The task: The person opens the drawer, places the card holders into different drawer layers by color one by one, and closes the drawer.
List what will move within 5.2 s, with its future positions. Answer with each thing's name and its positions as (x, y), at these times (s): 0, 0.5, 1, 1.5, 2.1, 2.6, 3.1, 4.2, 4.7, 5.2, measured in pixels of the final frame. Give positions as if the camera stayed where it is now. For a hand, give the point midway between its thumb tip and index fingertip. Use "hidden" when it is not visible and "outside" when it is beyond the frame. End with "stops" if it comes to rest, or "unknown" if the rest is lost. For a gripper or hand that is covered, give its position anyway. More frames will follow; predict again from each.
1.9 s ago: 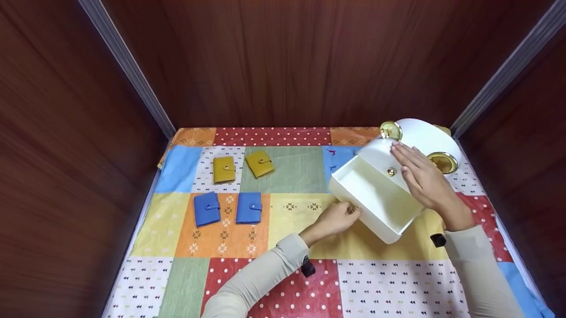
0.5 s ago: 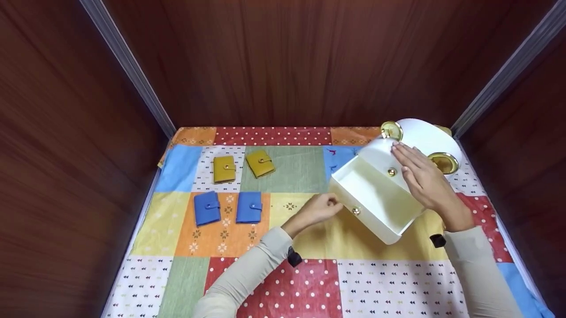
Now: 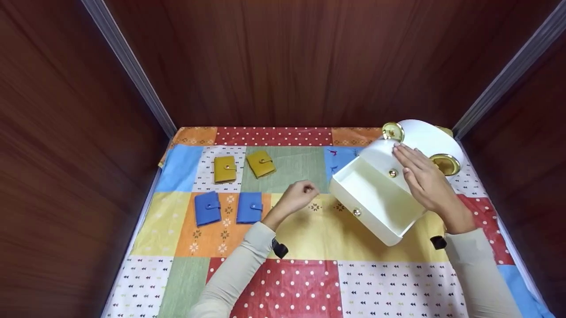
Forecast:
left hand: (323, 189) (302, 184) (283, 181) (270, 182) (256, 182) (249, 184) (247, 191) (249, 197) (248, 196) (252, 191)

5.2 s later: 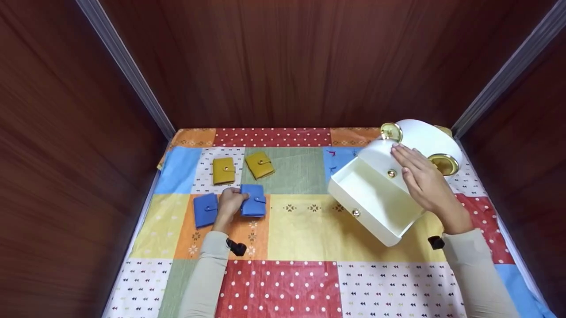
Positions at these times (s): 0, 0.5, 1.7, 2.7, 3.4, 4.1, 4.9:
blue card holder: (253, 201) (257, 194) (271, 181) (285, 173) (298, 169) (313, 167) (330, 169)
left hand: (251, 192) (254, 184) (268, 170) (283, 161) (296, 155) (310, 152) (329, 155)

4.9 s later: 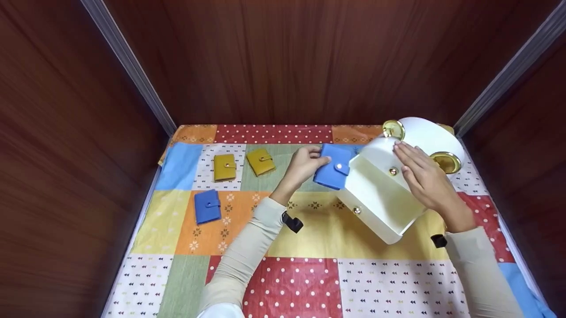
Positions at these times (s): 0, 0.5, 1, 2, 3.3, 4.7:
blue card holder: (333, 166) (341, 168) (350, 167) (363, 174) (374, 188) (382, 202)
left hand: (331, 152) (339, 153) (349, 152) (363, 160) (377, 176) (375, 187)

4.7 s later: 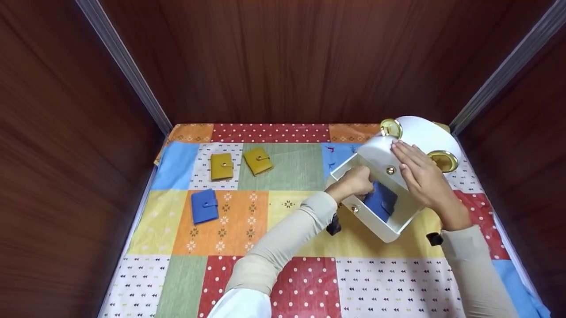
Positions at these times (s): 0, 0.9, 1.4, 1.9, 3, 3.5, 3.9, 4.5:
left hand: (373, 185) (376, 176) (373, 169) (367, 161) (347, 152) (337, 149) (327, 148) (315, 146)

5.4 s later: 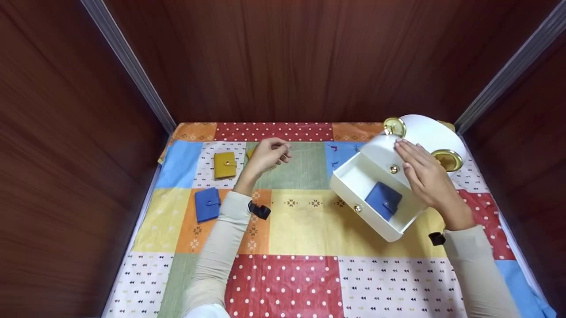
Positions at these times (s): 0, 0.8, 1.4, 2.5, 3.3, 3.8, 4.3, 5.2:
left hand: (295, 145) (268, 148) (248, 153) (224, 164) (212, 177) (208, 188) (203, 193) (202, 200)

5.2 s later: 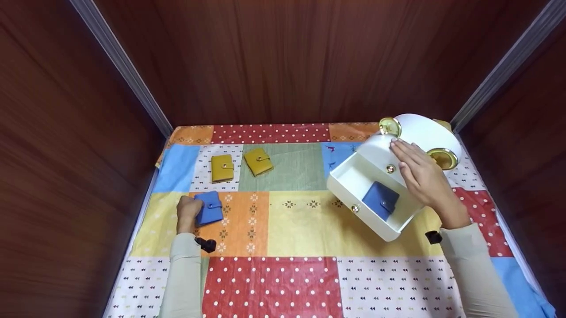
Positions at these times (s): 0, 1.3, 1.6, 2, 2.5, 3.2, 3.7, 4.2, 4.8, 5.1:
blue card holder: (209, 208) (213, 202) (214, 198) (217, 192) (219, 186) (228, 178) (237, 173) (245, 170) (254, 166) (260, 165)
left hand: (200, 203) (210, 196) (212, 194) (214, 188) (218, 180) (225, 170) (234, 166) (241, 162) (251, 158) (258, 156)

